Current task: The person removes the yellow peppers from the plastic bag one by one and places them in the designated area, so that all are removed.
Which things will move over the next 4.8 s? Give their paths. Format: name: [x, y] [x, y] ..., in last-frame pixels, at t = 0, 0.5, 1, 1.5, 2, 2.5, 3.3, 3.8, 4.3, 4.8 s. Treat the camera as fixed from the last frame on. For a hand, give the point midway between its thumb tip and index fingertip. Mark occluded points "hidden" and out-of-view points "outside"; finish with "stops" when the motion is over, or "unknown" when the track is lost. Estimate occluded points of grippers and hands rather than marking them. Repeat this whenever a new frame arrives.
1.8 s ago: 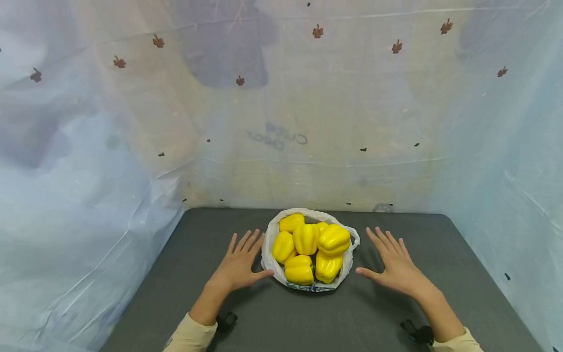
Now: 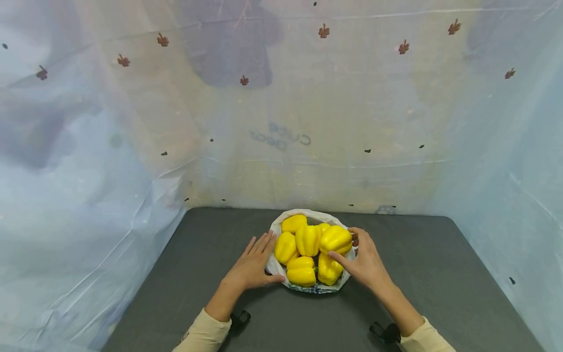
yellow bell pepper: [336, 241] [334, 240] [339, 235] [351, 233] [367, 231] [375, 232] [379, 237] [377, 238] [374, 238] [373, 238]
right hand: [336, 243] [333, 242] [337, 237] [351, 237] [366, 233] [377, 233] [377, 237] [374, 239] [370, 239] [368, 236]

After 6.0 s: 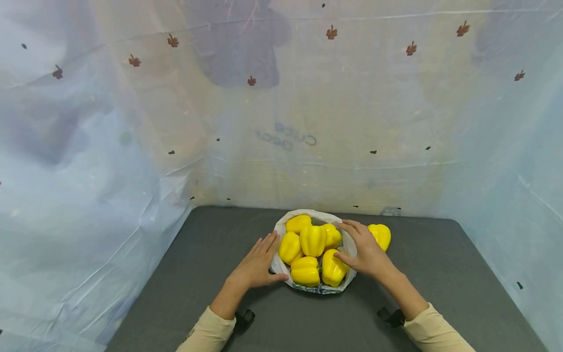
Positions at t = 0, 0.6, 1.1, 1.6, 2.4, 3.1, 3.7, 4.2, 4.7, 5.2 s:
yellow bell pepper: [313, 241] [313, 241] [313, 241] [312, 240] [313, 239] [326, 236] [343, 235] [359, 232] [375, 229] [392, 226]
right hand: [333, 241] [318, 244] [316, 242] [313, 241] [314, 240] [326, 237] [342, 237] [358, 233] [374, 230] [391, 229]

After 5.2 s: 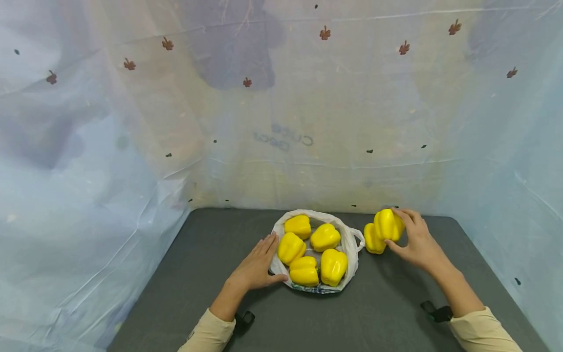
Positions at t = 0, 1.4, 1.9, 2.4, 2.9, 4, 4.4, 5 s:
yellow bell pepper: [389, 225] [402, 238] stops
right hand: [388, 228] [401, 238] [397, 240] [397, 240] [395, 240] [361, 253] [348, 259] [335, 265]

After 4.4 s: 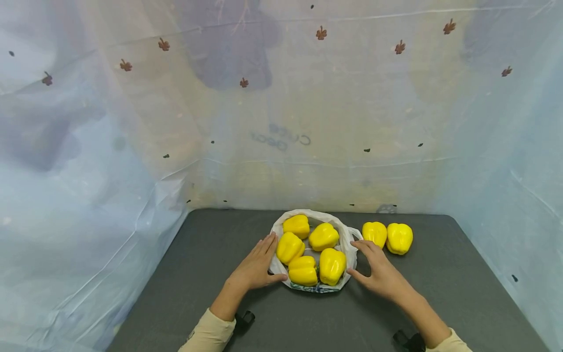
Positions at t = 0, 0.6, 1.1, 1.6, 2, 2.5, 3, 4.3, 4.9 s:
yellow bell pepper: [333, 266] [333, 266] [333, 266] [332, 266] [332, 265] [332, 265] [333, 265] [345, 257] [369, 246]
right hand: [346, 258] [334, 265] [331, 265] [331, 266] [329, 266] [329, 267] [331, 266] [345, 257] [369, 248]

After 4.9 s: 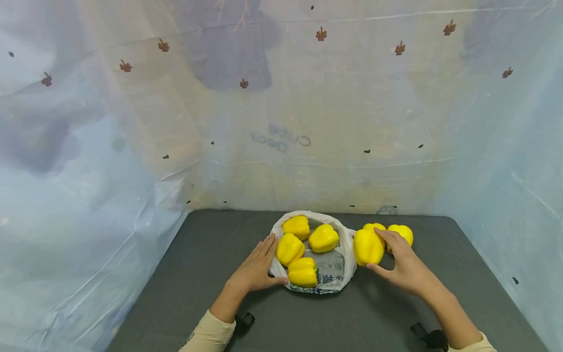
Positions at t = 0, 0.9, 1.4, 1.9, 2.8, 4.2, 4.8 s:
yellow bell pepper: [369, 247] [399, 239] [412, 237] [426, 236] [428, 242] stops
right hand: [369, 250] [401, 242] [413, 239] [427, 238] [429, 244] [427, 245] [412, 242]

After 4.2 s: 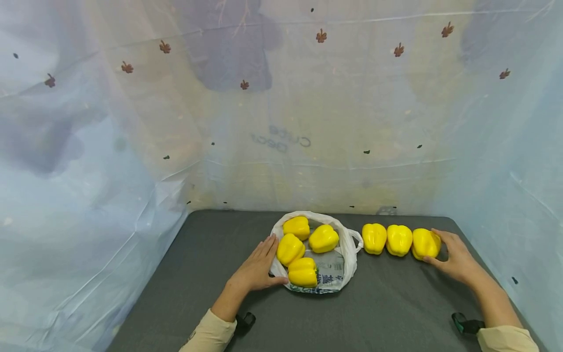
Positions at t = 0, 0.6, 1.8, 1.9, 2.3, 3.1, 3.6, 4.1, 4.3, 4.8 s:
right hand: [426, 246] [412, 242] [359, 253] [355, 255] [335, 262] [308, 269] [306, 272] [312, 266] [314, 263] [315, 262]

